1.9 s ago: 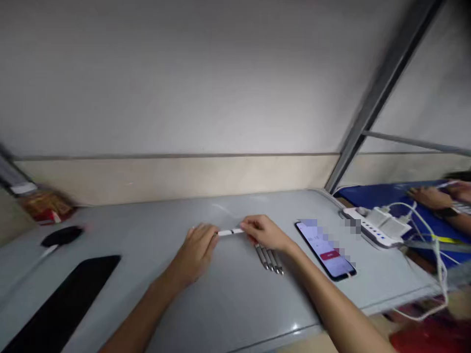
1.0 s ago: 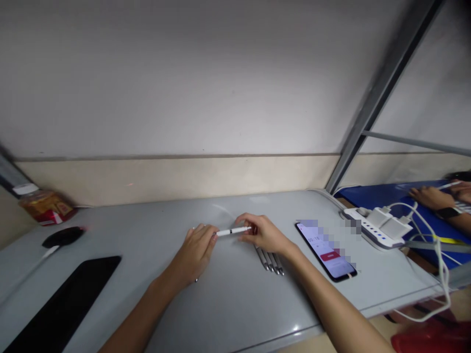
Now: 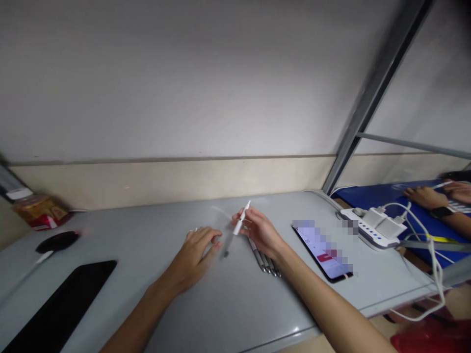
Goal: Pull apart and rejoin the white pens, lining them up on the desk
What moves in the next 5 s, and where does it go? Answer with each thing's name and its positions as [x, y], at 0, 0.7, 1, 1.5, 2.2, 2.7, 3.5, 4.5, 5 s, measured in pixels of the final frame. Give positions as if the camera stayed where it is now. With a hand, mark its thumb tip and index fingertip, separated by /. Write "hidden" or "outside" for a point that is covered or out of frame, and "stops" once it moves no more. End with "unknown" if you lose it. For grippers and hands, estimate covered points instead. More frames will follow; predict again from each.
white pen with grey grip: [236, 229] [259, 227] [257, 232] [241, 243] [246, 249] stops
white pen with grey grip: [194, 283] [194, 283] [201, 256] [204, 258] [205, 258] [205, 257] [221, 235] stops
left hand: [218, 242]/[223, 241] [201, 240]/[200, 234] [206, 241]/[205, 235] [211, 243]/[210, 236] [212, 244]/[212, 241] [211, 249]/[212, 243] [218, 240]/[220, 238] [213, 236]/[214, 244] [216, 240]/[218, 238]
right hand: [246, 211]/[241, 216] [257, 205]/[255, 197] [256, 206]/[254, 202] [237, 223]/[236, 221] [241, 245]/[240, 232] [244, 229]/[243, 221] [234, 231]/[238, 238] stops

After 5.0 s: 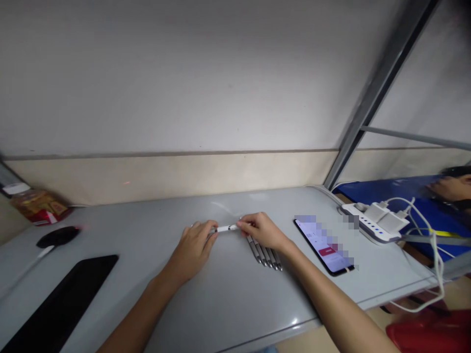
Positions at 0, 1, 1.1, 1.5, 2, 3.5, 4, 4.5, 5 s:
white pen with grey grip: [222, 229] [223, 223] [222, 224] [220, 230] [222, 230] [221, 232] [222, 229] [263, 222] [261, 223]
white pen with grey grip: [190, 277] [190, 277] [190, 277] [190, 277] [190, 277] [190, 277] [190, 277] [190, 277] [196, 250]
left hand: [217, 235]/[219, 232] [211, 231]/[218, 227] [211, 231]/[218, 228] [217, 234]/[218, 237] [218, 235]/[218, 239] [216, 236]/[217, 242] [213, 235]/[216, 241] [195, 230]/[194, 227] [200, 235]/[198, 229]
right hand: [238, 227]/[238, 231] [251, 217]/[245, 215] [249, 218]/[243, 215] [238, 228]/[231, 224] [238, 234]/[236, 226] [236, 234]/[233, 226] [235, 226]/[237, 233] [261, 198]/[259, 195] [259, 199]/[257, 197]

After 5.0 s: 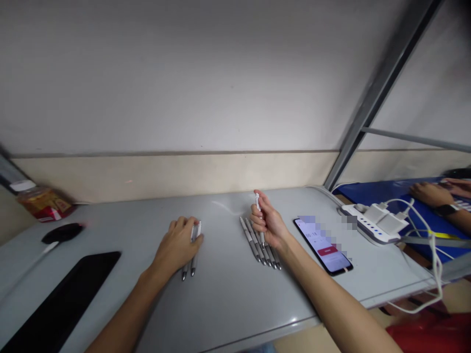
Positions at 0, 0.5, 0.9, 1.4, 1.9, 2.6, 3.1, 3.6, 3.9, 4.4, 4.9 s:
white pen with grey grip: [261, 222] [243, 231] [245, 242] stops
white pen with grey grip: [197, 248] [198, 249] [200, 247] [202, 247] [203, 247] [221, 226] [219, 228] [219, 226] [220, 227] [221, 228] [223, 223]
left hand: [201, 234]/[198, 228] [204, 235]/[200, 228] [207, 234]/[201, 228] [209, 236]/[203, 229] [206, 242]/[207, 236] [216, 230]/[219, 231] [208, 230]/[210, 240] [213, 228]/[212, 237] [217, 230]/[216, 235] [218, 232]/[217, 238] [212, 230]/[219, 225]
right hand: [259, 198]/[257, 196] [242, 215]/[237, 207] [238, 227]/[236, 221] [238, 242]/[238, 223] [238, 231]/[239, 218] [236, 221]/[240, 236] [236, 224]/[237, 230] [238, 223]/[238, 227] [239, 224]/[239, 230] [241, 228]/[236, 226] [254, 219]/[246, 217]

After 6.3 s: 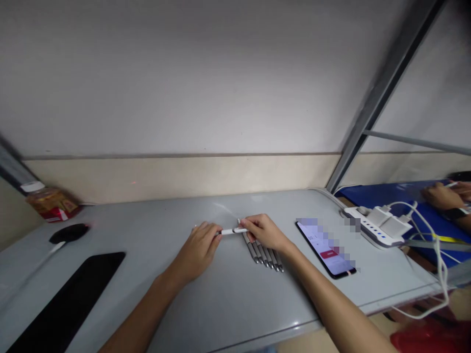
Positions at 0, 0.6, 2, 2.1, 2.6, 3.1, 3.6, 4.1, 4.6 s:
white pen with grey grip: [225, 232] [225, 231] [224, 234] [225, 234] [222, 233] [257, 221] [261, 223] [259, 222] [236, 233]
white pen with grey grip: [186, 280] [186, 280] [186, 280] [186, 280] [186, 280] [186, 280] [186, 280] [191, 252] [191, 253]
left hand: [221, 235]/[223, 238] [220, 235]/[222, 238] [221, 237]/[221, 243] [220, 237]/[220, 244] [212, 235]/[213, 245] [217, 232]/[221, 233] [200, 230]/[195, 230] [198, 235]/[195, 231] [199, 235]/[196, 231]
right hand: [242, 221]/[242, 237] [242, 232]/[243, 228] [242, 226]/[251, 240] [240, 227]/[247, 242] [237, 233]/[234, 236] [256, 204]/[250, 203] [259, 203]/[255, 196] [258, 202]/[253, 199] [234, 234]/[230, 221]

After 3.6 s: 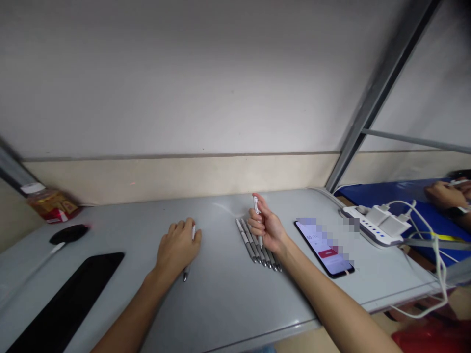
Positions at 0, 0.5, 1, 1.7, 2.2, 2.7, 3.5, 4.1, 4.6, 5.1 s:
white pen with grey grip: [258, 223] [257, 222] [234, 233] [241, 240] stops
white pen with grey grip: [190, 252] [190, 252] [190, 253] [191, 254] [204, 237] [218, 231] [220, 227] [221, 229] [223, 231] [223, 227]
left hand: [199, 231]/[195, 230] [197, 235]/[195, 231] [198, 235]/[195, 231] [197, 237]/[196, 231] [209, 234]/[211, 231] [219, 235]/[221, 233] [213, 231]/[215, 237] [217, 233]/[219, 237] [218, 234]/[218, 240] [216, 233]/[222, 229]
right hand: [257, 203]/[254, 196] [256, 202]/[251, 199] [232, 234]/[229, 221] [236, 237]/[237, 229] [233, 231]/[233, 219] unknown

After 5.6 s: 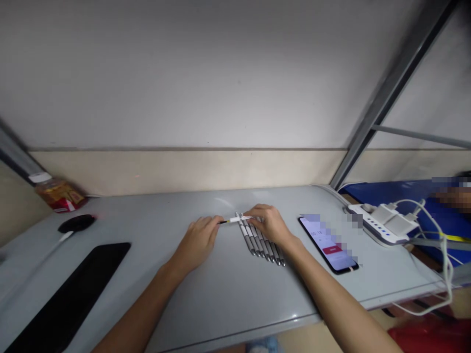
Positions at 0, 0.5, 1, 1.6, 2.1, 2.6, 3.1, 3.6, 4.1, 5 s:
white pen with grey grip: [227, 222] [226, 225] [225, 224] [225, 223] [226, 223] [225, 223] [225, 226] [224, 228] [260, 213] [268, 216]
left hand: [220, 227]/[225, 225] [223, 228]/[223, 233] [222, 227]/[223, 231] [221, 228]/[223, 230] [221, 227]/[223, 231] [222, 227]/[223, 231] [222, 228]/[223, 233] [213, 230]/[217, 238] [219, 226]/[227, 224] [214, 223]/[213, 225]
right hand: [249, 219]/[242, 217] [242, 222]/[239, 226] [246, 219]/[246, 229] [245, 222]/[244, 223] [244, 224]/[244, 220] [244, 221]/[248, 228] [244, 219]/[248, 231] [240, 228]/[239, 233] [262, 196]/[256, 198] [267, 195]/[266, 192]

